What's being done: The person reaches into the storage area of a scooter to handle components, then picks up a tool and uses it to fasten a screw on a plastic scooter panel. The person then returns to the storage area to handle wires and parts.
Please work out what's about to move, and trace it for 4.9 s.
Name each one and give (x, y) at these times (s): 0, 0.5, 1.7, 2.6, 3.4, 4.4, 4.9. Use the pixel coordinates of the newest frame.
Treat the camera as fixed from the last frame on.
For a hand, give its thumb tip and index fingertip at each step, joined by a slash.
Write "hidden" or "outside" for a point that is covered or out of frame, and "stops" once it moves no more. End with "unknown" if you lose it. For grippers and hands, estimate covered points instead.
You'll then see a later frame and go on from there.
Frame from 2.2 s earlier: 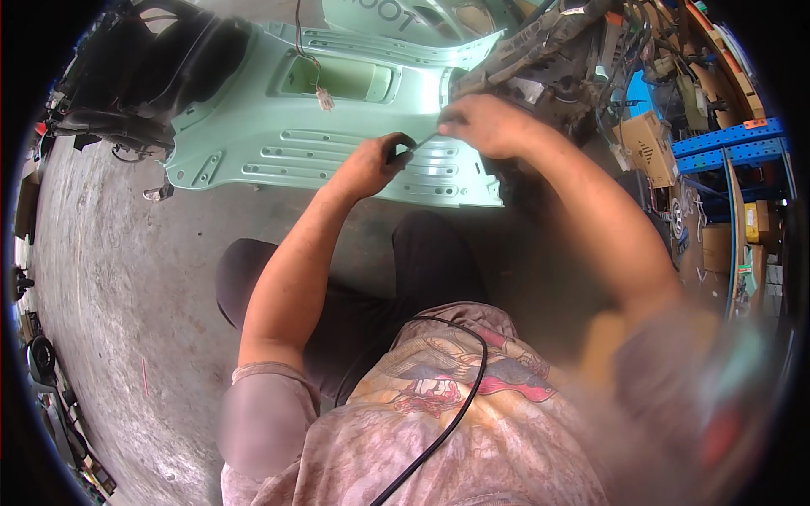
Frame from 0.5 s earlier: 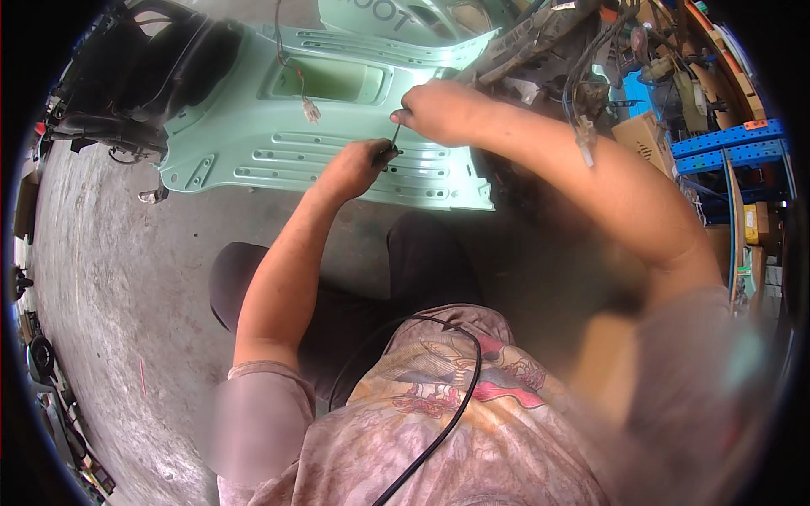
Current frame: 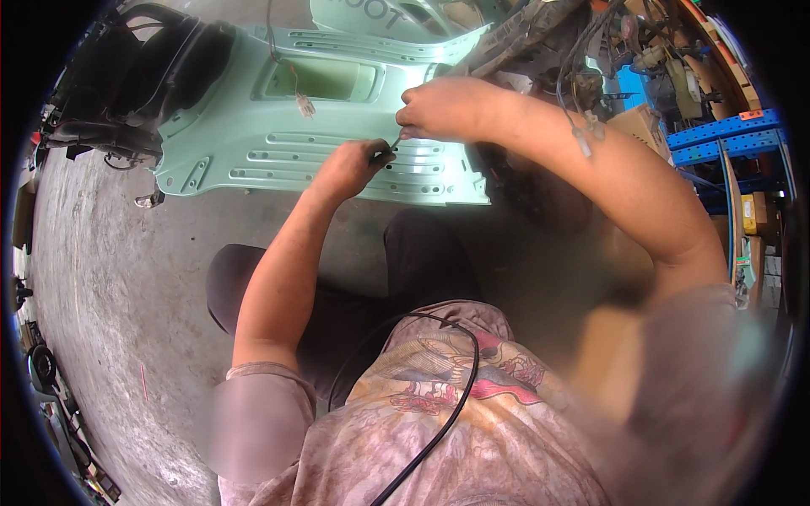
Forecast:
left hand: (391, 156)/(383, 157) (388, 155)/(385, 155) (398, 151)/(394, 150) (395, 148)/(390, 149) (391, 153)/(390, 153) (411, 155)/(409, 148) (405, 151)/(404, 152)
right hand: (404, 133)/(419, 122) (403, 140)/(407, 121) (413, 138)/(431, 127) (414, 141)/(411, 118) (407, 131)/(400, 106) (398, 127)/(406, 129) (412, 124)/(430, 132)

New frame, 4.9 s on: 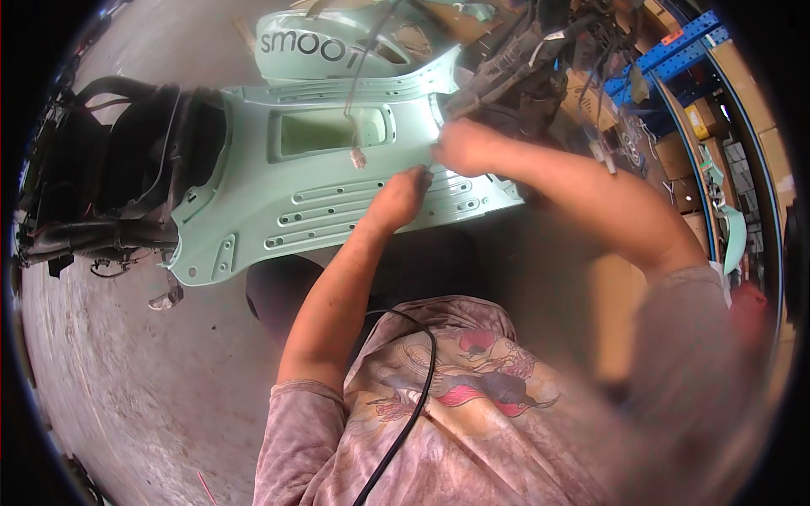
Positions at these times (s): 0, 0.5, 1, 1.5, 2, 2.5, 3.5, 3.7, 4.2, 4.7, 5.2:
metal hex key: (430, 162) (421, 165) (431, 165) (426, 166) (424, 175) (429, 171) (423, 166) (409, 163) (413, 176) (423, 168) (415, 168)
left hand: (428, 179)/(425, 181) (416, 185)/(418, 183) (417, 189)/(415, 188) (420, 181)/(420, 180) (421, 189)/(422, 187) (414, 188)/(432, 181) (409, 194)/(413, 191) (401, 191)/(414, 182) (402, 196)/(413, 194) (408, 196)/(411, 197) (416, 184)/(417, 178)
right hand: (437, 154)/(450, 157) (435, 176)/(440, 159) (434, 151)/(450, 149) (424, 162)/(438, 165) (426, 148)/(426, 166) (443, 155)/(423, 162) (436, 152)/(421, 151) (422, 170)/(405, 152) (411, 173)/(415, 182) (432, 151)/(420, 158) (426, 156)/(434, 167)

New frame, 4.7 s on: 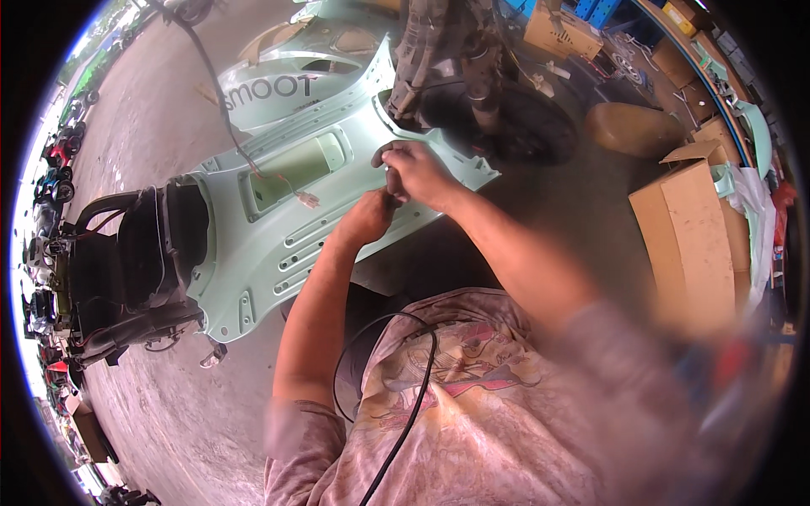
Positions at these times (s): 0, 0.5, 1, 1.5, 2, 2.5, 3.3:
metal hex key: (387, 172) (377, 177) (373, 184) (388, 174) (389, 176) (367, 186) (381, 172)
left hand: (388, 203)/(393, 201) (386, 191)/(387, 183) (379, 198)/(383, 192) (394, 200)/(399, 196) (390, 199)/(394, 195) stops
right hand: (381, 156)/(374, 167) (375, 164)/(393, 169) (380, 179)/(356, 180) (373, 179)/(392, 183) (386, 154)/(373, 158) (374, 177)/(358, 172) (393, 168)/(368, 171)

